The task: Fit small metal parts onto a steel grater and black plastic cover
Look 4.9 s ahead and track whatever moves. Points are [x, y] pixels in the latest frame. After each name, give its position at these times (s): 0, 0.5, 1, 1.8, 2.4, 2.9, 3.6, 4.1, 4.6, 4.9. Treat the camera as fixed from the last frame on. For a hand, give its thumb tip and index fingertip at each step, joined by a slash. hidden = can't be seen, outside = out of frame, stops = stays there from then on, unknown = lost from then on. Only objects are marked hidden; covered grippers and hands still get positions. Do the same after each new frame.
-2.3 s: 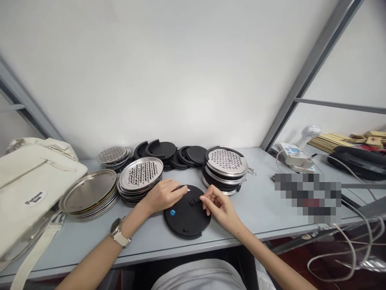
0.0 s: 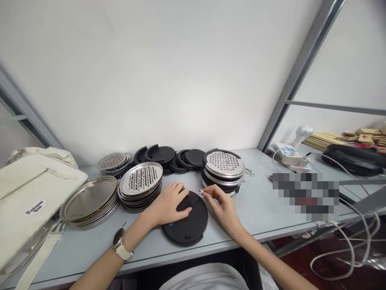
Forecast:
left hand: [190, 208]/[188, 199] [191, 206]/[189, 197] [195, 189]/[199, 191] [197, 190]/[197, 194] [198, 189]/[200, 192] [200, 192]/[201, 195] [198, 191]/[200, 193] [196, 191]/[198, 195] stops
right hand: [206, 193]/[203, 193] [203, 197]/[198, 197] [204, 196]/[200, 197] [204, 198]/[199, 196] [204, 197]/[200, 195] [201, 197]/[203, 199] [203, 197]/[202, 202] [203, 198]/[202, 202] [202, 200]/[199, 197] [201, 201]/[198, 198]

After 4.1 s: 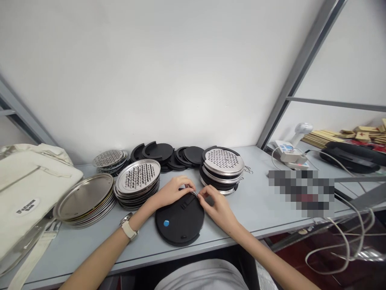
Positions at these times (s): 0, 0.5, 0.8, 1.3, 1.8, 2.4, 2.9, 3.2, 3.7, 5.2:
left hand: [194, 189]/[195, 193] [193, 189]/[196, 193] [193, 190]/[194, 193] [194, 191]/[196, 193] [192, 189]/[194, 191] [192, 191]/[194, 193] [187, 199]/[191, 198] [192, 255]/[198, 210] [193, 242]/[200, 209] [193, 240]/[200, 208]
right hand: [201, 195]/[199, 200] [199, 198]/[197, 195] [199, 199]/[196, 196] [198, 199]/[197, 196] [201, 199]/[196, 192] [201, 198]/[196, 196] [201, 198]/[194, 194] stops

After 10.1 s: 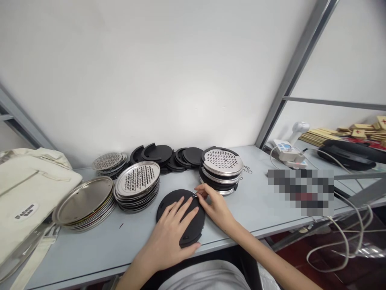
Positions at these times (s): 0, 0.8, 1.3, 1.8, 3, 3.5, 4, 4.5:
small metal wire clip: [195, 194] [192, 189] [189, 190] [188, 191] [189, 193] [194, 192] stops
right hand: [201, 195]/[196, 191] [191, 188]/[193, 191] [188, 187]/[194, 193] [187, 189]/[194, 195] [187, 190]/[197, 196] [196, 193]/[192, 195] stops

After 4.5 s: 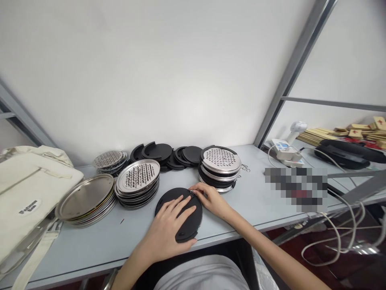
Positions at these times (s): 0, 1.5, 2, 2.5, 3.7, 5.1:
right hand: [195, 191]/[189, 192] [198, 192]/[192, 191] [198, 191]/[192, 190] [197, 192]/[199, 197] [196, 193]/[201, 201] [195, 194]/[200, 204]

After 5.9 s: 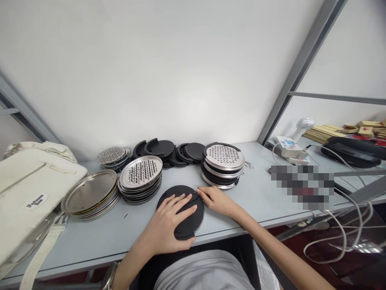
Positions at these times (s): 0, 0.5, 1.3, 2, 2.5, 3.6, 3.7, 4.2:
left hand: [188, 237]/[198, 208] [188, 237]/[198, 207] [189, 237]/[198, 206] [184, 229]/[195, 202] [187, 239]/[199, 209] stops

